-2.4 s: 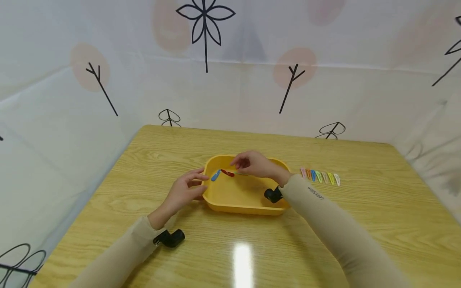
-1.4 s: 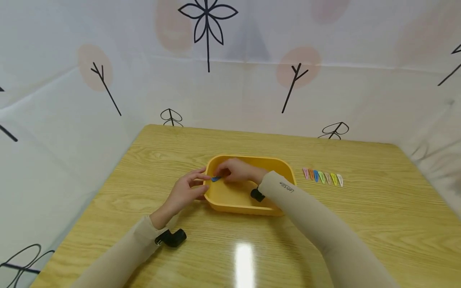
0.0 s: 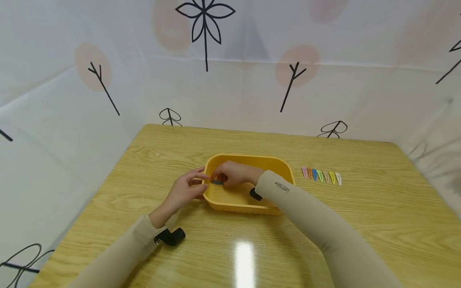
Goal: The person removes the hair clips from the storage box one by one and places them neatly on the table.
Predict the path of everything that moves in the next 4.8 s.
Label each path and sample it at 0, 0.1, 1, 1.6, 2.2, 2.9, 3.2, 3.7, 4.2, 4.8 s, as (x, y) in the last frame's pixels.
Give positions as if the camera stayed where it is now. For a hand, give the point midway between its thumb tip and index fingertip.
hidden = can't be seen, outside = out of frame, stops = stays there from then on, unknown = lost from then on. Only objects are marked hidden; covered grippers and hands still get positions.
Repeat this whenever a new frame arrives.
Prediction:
blue hair clip: (218, 182) (218, 182) (219, 166) (230, 155) (250, 156) (274, 157) (281, 157) (299, 162) (318, 165) (338, 170)
right hand: (223, 182) (224, 182) (224, 167) (236, 157) (256, 157) (281, 158) (288, 159) (306, 162) (325, 166) (346, 170)

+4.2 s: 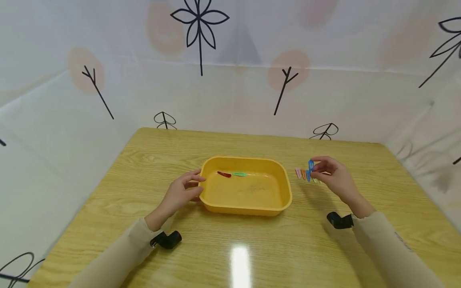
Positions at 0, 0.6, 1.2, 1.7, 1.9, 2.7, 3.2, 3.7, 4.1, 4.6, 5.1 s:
blue hair clip: (311, 166) (330, 171) (337, 178) stops
right hand: (318, 167) (337, 170) (345, 176) (344, 177) (345, 177) (345, 177) (339, 164) (323, 152) (306, 147) (285, 149) (264, 153)

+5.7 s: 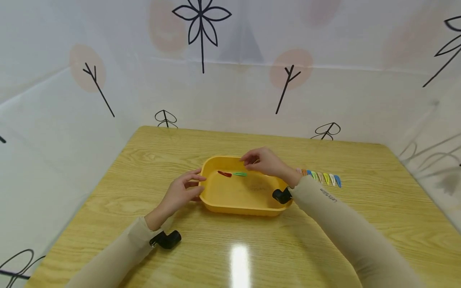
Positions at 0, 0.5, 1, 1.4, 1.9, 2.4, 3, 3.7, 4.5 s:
dark red hair clip: (225, 174) (225, 174) (224, 173) (223, 176) (225, 180) (227, 180) (226, 180) (225, 171) (235, 159)
right hand: (250, 165) (239, 172) (231, 176) (231, 177) (230, 178) (232, 183) (233, 182) (230, 172) (241, 160)

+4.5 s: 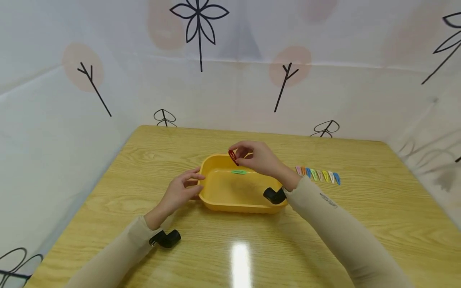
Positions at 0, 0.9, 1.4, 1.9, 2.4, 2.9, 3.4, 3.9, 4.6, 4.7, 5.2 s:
dark red hair clip: (233, 157) (268, 155) (285, 158) (301, 163) (314, 165) (332, 167) (342, 172) (344, 177) stops
right hand: (239, 157) (275, 155) (292, 157) (308, 161) (322, 164) (339, 165) (350, 170) (352, 174) (351, 177) (351, 177) (351, 171)

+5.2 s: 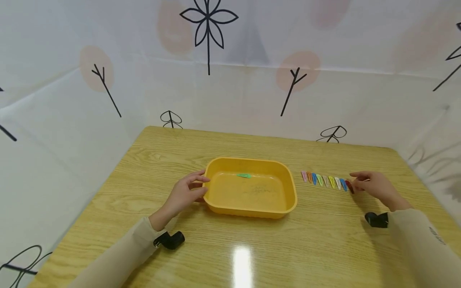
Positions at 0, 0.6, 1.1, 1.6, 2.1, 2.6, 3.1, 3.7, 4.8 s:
green hair clip: (245, 175) (245, 175) (245, 175) (245, 175) (245, 175) (245, 175) (245, 175) (243, 175) (235, 183)
right hand: (359, 179) (344, 163) (321, 158) (295, 159) (277, 161) (264, 162) (253, 168) (251, 178) (243, 184)

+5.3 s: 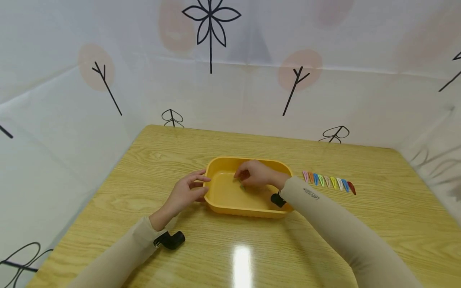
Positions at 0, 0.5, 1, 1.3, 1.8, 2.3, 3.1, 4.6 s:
green hair clip: (237, 180) (238, 183) (237, 184) (237, 179) (242, 165) (257, 157) (296, 163) (349, 174)
right hand: (244, 182) (244, 184) (244, 184) (245, 178) (248, 166) (264, 158) (302, 163) (357, 174)

